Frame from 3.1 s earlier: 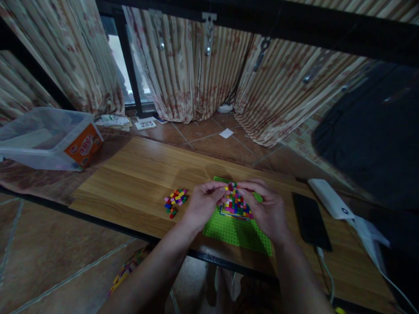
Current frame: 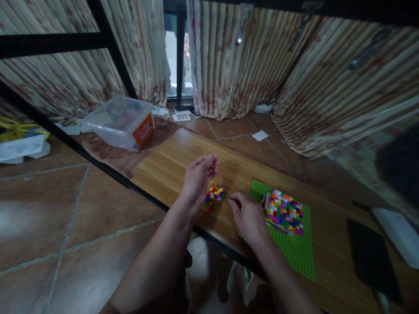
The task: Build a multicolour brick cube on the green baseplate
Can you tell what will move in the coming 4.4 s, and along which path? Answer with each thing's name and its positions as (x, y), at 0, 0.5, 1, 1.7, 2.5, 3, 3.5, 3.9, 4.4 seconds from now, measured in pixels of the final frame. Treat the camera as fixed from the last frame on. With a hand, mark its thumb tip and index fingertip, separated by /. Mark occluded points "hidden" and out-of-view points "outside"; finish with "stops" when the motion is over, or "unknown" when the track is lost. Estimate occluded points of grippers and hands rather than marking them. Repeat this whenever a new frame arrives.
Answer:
small green brick: (228, 199) (305, 194) (293, 199) (295, 196) (295, 199) (293, 198) hidden hidden hidden
left hand: (217, 158)/(218, 159) (232, 164)/(230, 164) (240, 167)/(238, 167) (241, 167)/(238, 168) (241, 167)/(238, 168) (243, 168)/(239, 168) (234, 165)/(232, 164) (220, 159)/(219, 158) (216, 158)/(216, 157)
right hand: (232, 200)/(228, 201) (307, 198)/(302, 194) (300, 200)/(292, 197) (299, 201)/(291, 196) (299, 200)/(291, 199) (298, 199)/(290, 199) (296, 197)/(288, 192) (213, 210)/(207, 205) (210, 202)/(205, 197)

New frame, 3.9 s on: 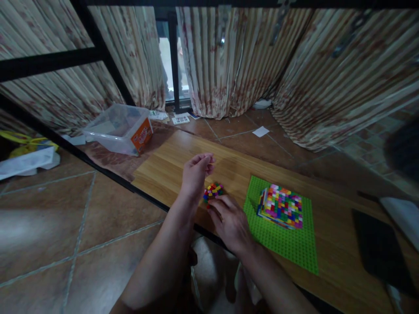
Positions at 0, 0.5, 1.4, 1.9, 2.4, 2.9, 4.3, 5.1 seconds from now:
pile of loose multicolour bricks: (213, 191) (213, 190) (218, 189) (227, 193) (224, 189) stops
small blue brick: hidden hidden hidden hidden (230, 198) (230, 197) (316, 190) (298, 193)
left hand: (213, 158)/(213, 157) (209, 157)/(209, 156) (215, 166)/(217, 173) (225, 170)/(231, 173) (221, 164)/(226, 170) (228, 169)/(229, 171) (266, 186)/(259, 185) (265, 184)/(259, 181)
right hand: (211, 209)/(205, 203) (208, 201)/(203, 196) (226, 198)/(225, 194) (229, 199)/(225, 192) (229, 200)/(230, 196) (230, 198)/(228, 197) (317, 194)/(313, 185) (300, 195)/(295, 192)

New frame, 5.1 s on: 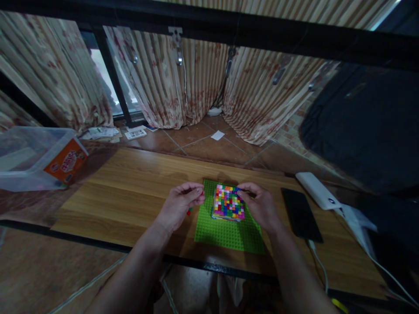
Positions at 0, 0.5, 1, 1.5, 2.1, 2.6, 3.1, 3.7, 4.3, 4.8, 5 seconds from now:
small red brick: hidden hidden hidden hidden (209, 194) (216, 195) (253, 186) (241, 189) (241, 189) hidden hidden
left hand: (204, 191)/(202, 188) (205, 191)/(203, 189) (204, 191)/(202, 189) (206, 192)/(204, 190) (211, 193)/(210, 189) (219, 198)/(217, 192) (211, 188)/(209, 188) (218, 193)/(216, 182) (220, 199)/(217, 184) (170, 188)/(177, 179) (170, 202)/(182, 187)
right hand: (239, 191)/(237, 189) (238, 191)/(236, 189) (237, 189)/(236, 187) (237, 189)/(235, 188) (239, 188)/(234, 187) (216, 202)/(211, 200) (254, 188)/(252, 186) (243, 190)/(239, 190) (242, 191)/(238, 190) (250, 186)/(247, 184) (195, 212)/(191, 211)

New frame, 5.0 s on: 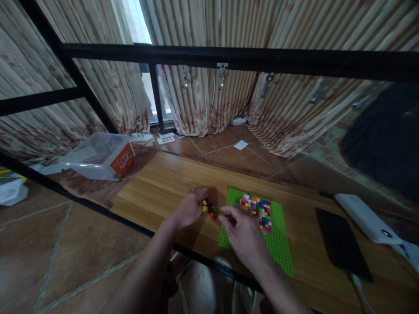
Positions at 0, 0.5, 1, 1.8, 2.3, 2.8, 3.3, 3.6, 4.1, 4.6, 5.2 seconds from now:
small red brick: hidden hidden hidden (222, 207) (280, 203) (275, 208) (271, 204) stops
small dark green brick: (216, 211) hidden hidden (220, 203) (225, 200) (235, 201) (240, 204) stops
left hand: (198, 203)/(209, 191) (207, 216)/(219, 200) (211, 217)/(222, 209) (219, 207)/(226, 211) (225, 202)/(228, 203) (234, 203)/(237, 204) (240, 206)/(244, 208) (240, 207)/(244, 209) (240, 207)/(244, 210) (241, 208)/(245, 210) (241, 204)/(245, 206)
right hand: (223, 215)/(218, 214) (217, 218)/(216, 213) (220, 216)/(213, 210) (224, 212)/(220, 202) (280, 199)/(279, 198) (277, 205)/(274, 206) (273, 203)/(270, 207) (273, 204)/(270, 208) (269, 202)/(266, 200) (267, 203)/(264, 202) (272, 204)/(266, 201)

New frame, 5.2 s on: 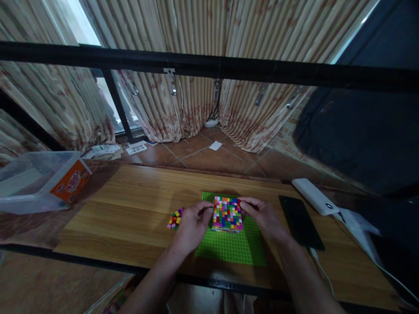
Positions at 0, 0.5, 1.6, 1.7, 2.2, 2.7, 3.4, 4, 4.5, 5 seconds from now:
small dark green brick: (213, 208) (213, 206) (215, 205) (217, 204) (219, 205) (243, 208) (240, 208) (237, 207) hidden hidden
left hand: (212, 209)/(217, 210) (213, 209)/(217, 208) (216, 207)/(217, 209) (217, 206)/(218, 213) (221, 204)/(224, 218) (209, 202)/(211, 205) (212, 209)/(216, 209) (212, 210)/(216, 210) (208, 206)/(209, 205) (172, 192)/(175, 193)
right hand: (240, 203)/(236, 200) (241, 198)/(238, 197) (255, 192)/(248, 192) (252, 194)/(248, 191) (223, 212)/(218, 207) (243, 209)/(243, 208) (238, 208)/(241, 201) (237, 207)/(237, 201) (245, 205)/(243, 198) (207, 217)/(205, 216)

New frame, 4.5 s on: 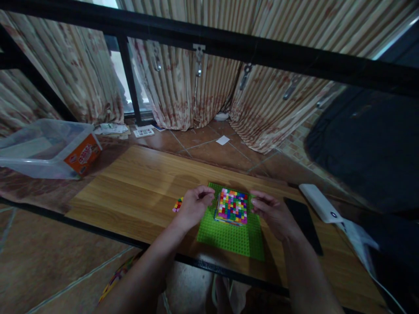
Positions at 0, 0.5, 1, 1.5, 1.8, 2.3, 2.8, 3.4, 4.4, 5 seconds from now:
small orange brick: hidden (189, 211) (189, 210) (222, 199) (242, 197) (242, 199) (243, 197) (242, 198) hidden hidden
left hand: (216, 196)/(216, 195) (183, 177)/(185, 178) (179, 179)/(182, 178) (187, 181)/(187, 181) (191, 182)/(191, 182) (194, 181)/(193, 182) (194, 181)/(194, 182) (195, 181)/(194, 182) (183, 178)/(185, 178) (179, 181)/(182, 180)
right hand: (253, 200)/(251, 193) (216, 205)/(214, 204) (194, 212)/(187, 212) (225, 197)/(222, 196) (246, 196)/(243, 197) (245, 199)/(243, 199) (245, 196)/(245, 194) (243, 195)/(242, 194) (206, 205)/(199, 202) (192, 207)/(189, 204)

